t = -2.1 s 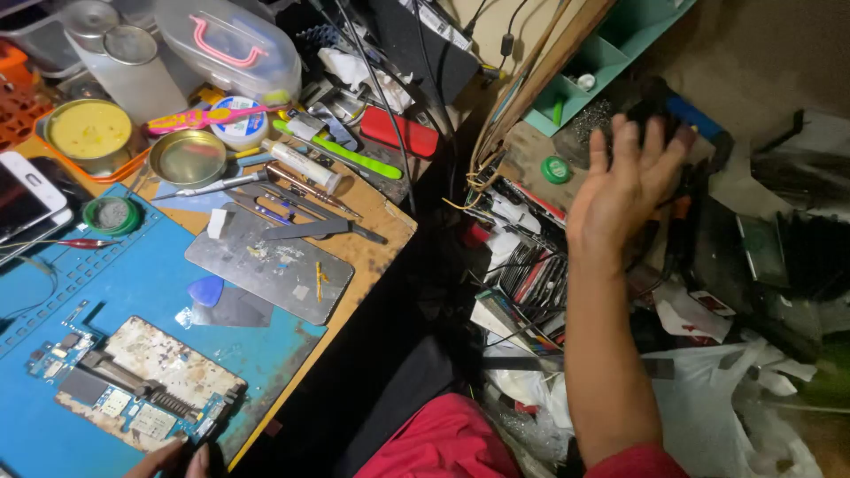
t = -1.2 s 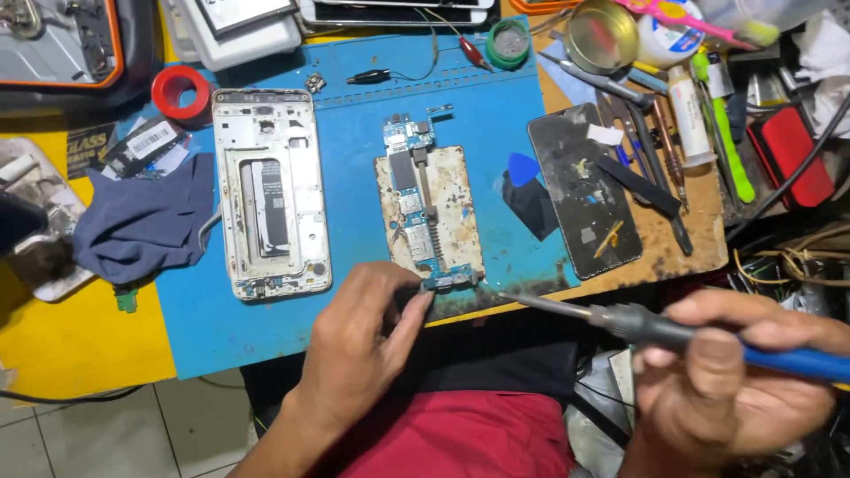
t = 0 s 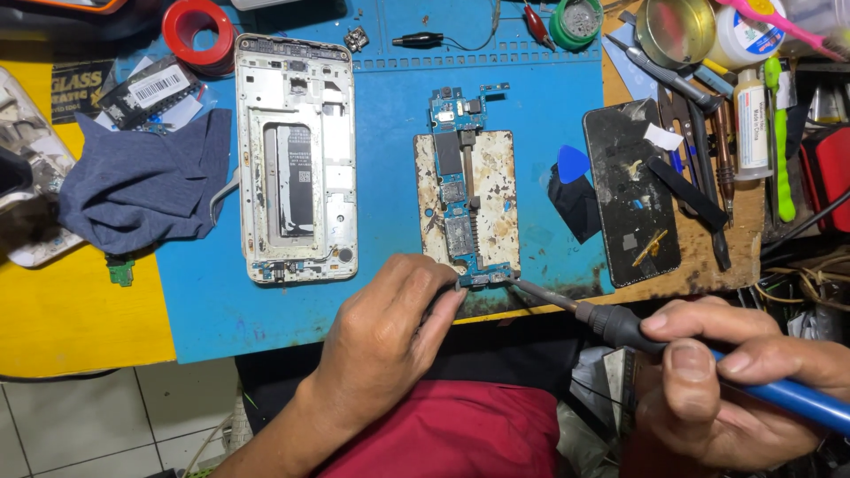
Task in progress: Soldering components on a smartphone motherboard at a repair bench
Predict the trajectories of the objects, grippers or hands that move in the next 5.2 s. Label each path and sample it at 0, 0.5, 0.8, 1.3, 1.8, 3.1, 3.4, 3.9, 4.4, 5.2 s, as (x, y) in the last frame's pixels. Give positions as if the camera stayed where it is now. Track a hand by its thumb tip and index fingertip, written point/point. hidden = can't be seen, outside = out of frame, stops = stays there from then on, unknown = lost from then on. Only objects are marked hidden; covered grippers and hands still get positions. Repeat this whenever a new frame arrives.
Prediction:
blue-handled soldering iron: (667, 343) (667, 344) (668, 348) (673, 377) (655, 365) (703, 375) (714, 384) (621, 330) (646, 338) (682, 356)
red solder wire spool: (201, 35) (201, 35) (201, 35) (201, 35) (201, 35) (358, 270) (388, 290) (398, 399) (427, 380) (446, 305)
left hand: (460, 292)/(451, 288) (462, 291)/(452, 287) (463, 291)/(454, 287) (471, 311)/(459, 274) (354, 95)/(335, 49) (365, 288)/(340, 274) (372, 305)/(412, 258) (385, 404)/(425, 382) (503, 369)/(500, 347) (490, 276)/(474, 287)
right hand: (689, 329)/(744, 361) (684, 335)/(746, 357) (680, 344)/(743, 368) (661, 363)/(716, 384) (642, 358)/(695, 374) (740, 371)/(785, 409) (743, 391)/(796, 426) (545, 372)/(553, 363) (574, 381)/(586, 363) (689, 341)/(751, 382)

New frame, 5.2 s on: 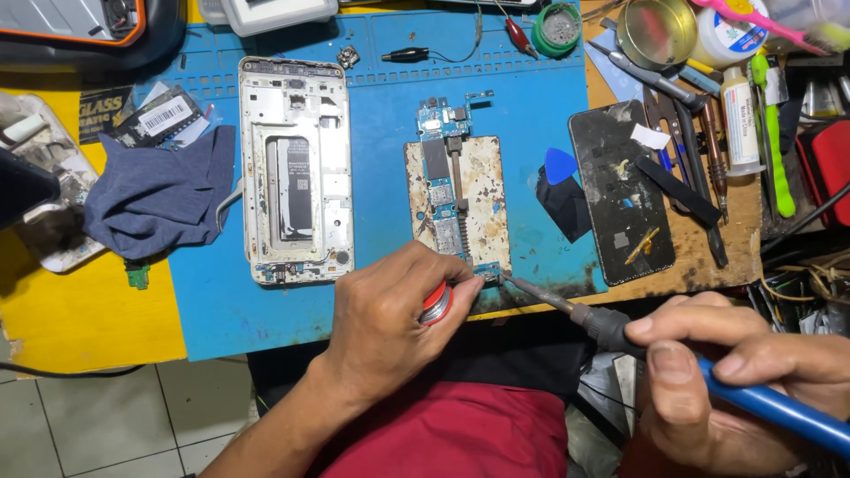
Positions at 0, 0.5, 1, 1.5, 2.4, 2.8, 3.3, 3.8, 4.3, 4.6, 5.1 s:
blue-handled soldering iron: (664, 349) (695, 346) (672, 296) (636, 281) (657, 262) (641, 255) (638, 259) stops
red solder wire spool: (434, 303) (443, 291) (426, 236) (427, 252) (422, 227) (418, 225) (419, 224) (420, 224) (420, 224) stops
metal PCB holder with clamped phone motherboard: (457, 206) (456, 186) (450, 151) (445, 145) stops
left hand: (476, 274)/(461, 285) (473, 261)/(462, 253) (462, 226)/(455, 222) (464, 224)/(452, 231) (463, 217)/(458, 226) (460, 216)/(458, 222) (458, 216)/(454, 226) (458, 216)/(453, 225) (456, 218)/(452, 229) stops
right hand: (669, 333)/(729, 373) (720, 331)/(755, 364) (677, 274)/(749, 290) (640, 268)/(710, 273) (669, 222)/(722, 260) (641, 221)/(703, 240) (640, 227)/(701, 245) (636, 227)/(697, 245) stops

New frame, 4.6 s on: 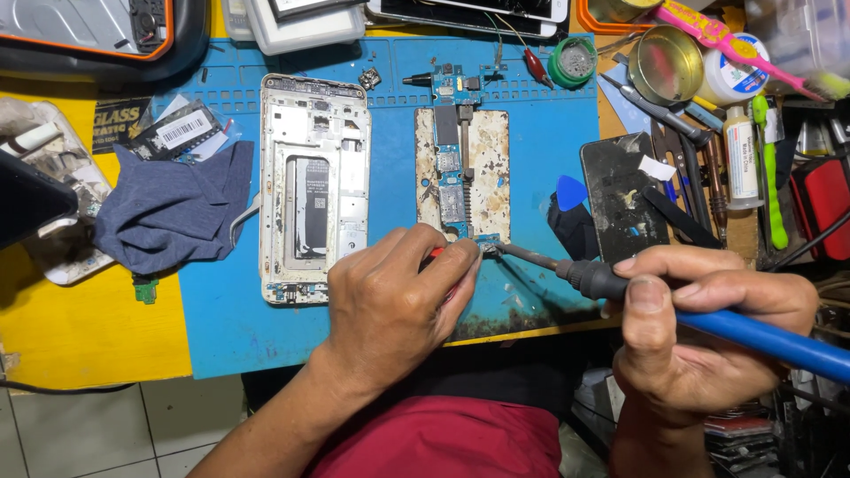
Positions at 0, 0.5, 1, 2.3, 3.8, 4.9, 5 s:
red solder wire spool: (437, 254) (432, 257) (412, 289) (409, 275) stops
left hand: (472, 246)/(466, 257) (470, 248)/(462, 260) (449, 256)/(441, 259) stops
right hand: (648, 270)/(707, 290) (647, 272)/(706, 290) (650, 270)/(709, 291) (645, 270)/(702, 294) (640, 274)/(695, 307) (644, 272)/(700, 304) (643, 272)/(702, 304)

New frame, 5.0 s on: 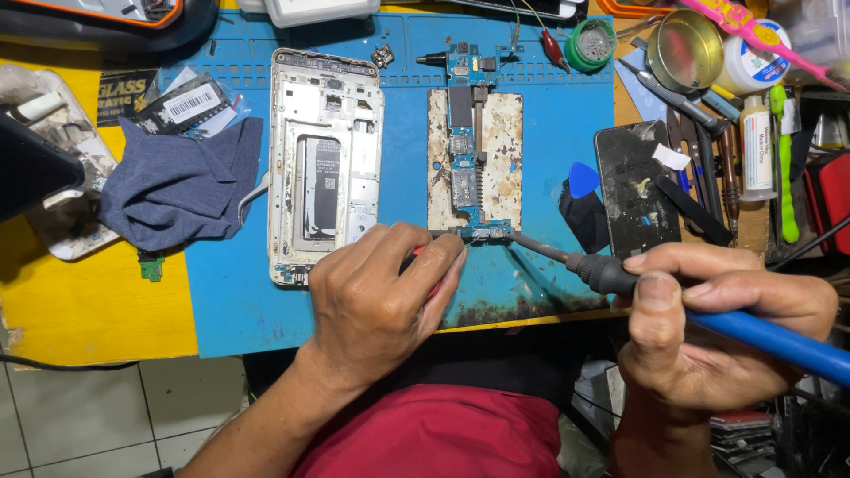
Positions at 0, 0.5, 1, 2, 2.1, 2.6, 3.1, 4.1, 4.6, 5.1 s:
blue-handled soldering iron: (656, 297) (656, 295) (666, 293) (655, 296) (656, 300) (655, 294) (647, 305) (574, 378) (557, 372) (535, 380)
red solder wire spool: (420, 254) (420, 253) (421, 253) (421, 253) (421, 253) (422, 252) (432, 248) stops
right hand: (660, 261)/(719, 293) (661, 255)/(719, 293) (676, 251)/(693, 297) (659, 259)/(714, 291) (657, 262)/(713, 292) (658, 258)/(721, 294) (653, 261)/(713, 302) (551, 373)/(594, 401) (536, 374)/(570, 394) (514, 377)/(538, 399)

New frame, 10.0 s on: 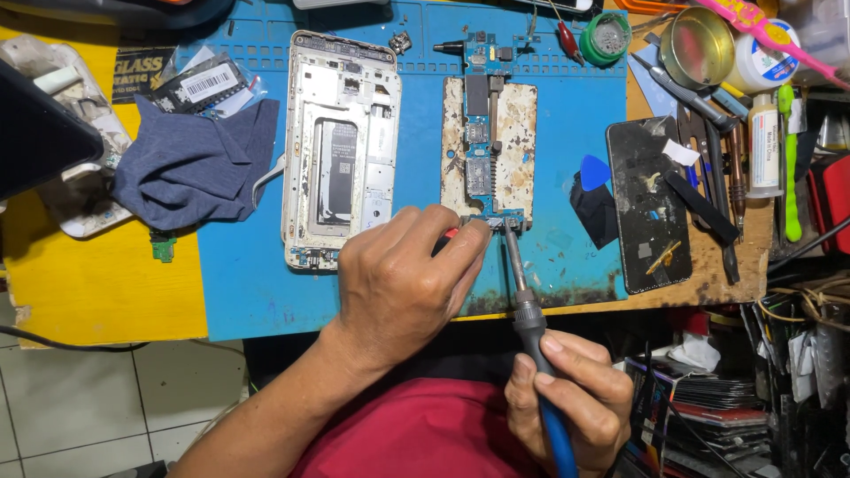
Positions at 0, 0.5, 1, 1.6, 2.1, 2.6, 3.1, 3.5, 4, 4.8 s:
blue-handled soldering iron: (542, 364) (543, 368) (544, 366) (545, 367) (592, 369) (648, 345) (593, 358) (600, 347) (596, 356) (813, 238)
red solder wire spool: (450, 234) (451, 234) (449, 233) (451, 234) (447, 234) (457, 262) (462, 260) (459, 263) (458, 263) (463, 255)
left hand: (478, 223)/(468, 242) (478, 224)/(467, 244) (479, 222)/(466, 243) (478, 225)/(466, 243) (475, 222)/(465, 240) (478, 225)/(473, 217) (475, 224)/(478, 214) (473, 223)/(471, 218) stops
right hand: (522, 364)/(548, 382) (523, 366)/(548, 386) (524, 366)/(549, 385) (526, 366)/(552, 385) (565, 363)/(630, 378) (642, 326)/(679, 356) (576, 347)/(619, 375) (577, 340)/(613, 363) (573, 352)/(613, 370) outside/(807, 223)

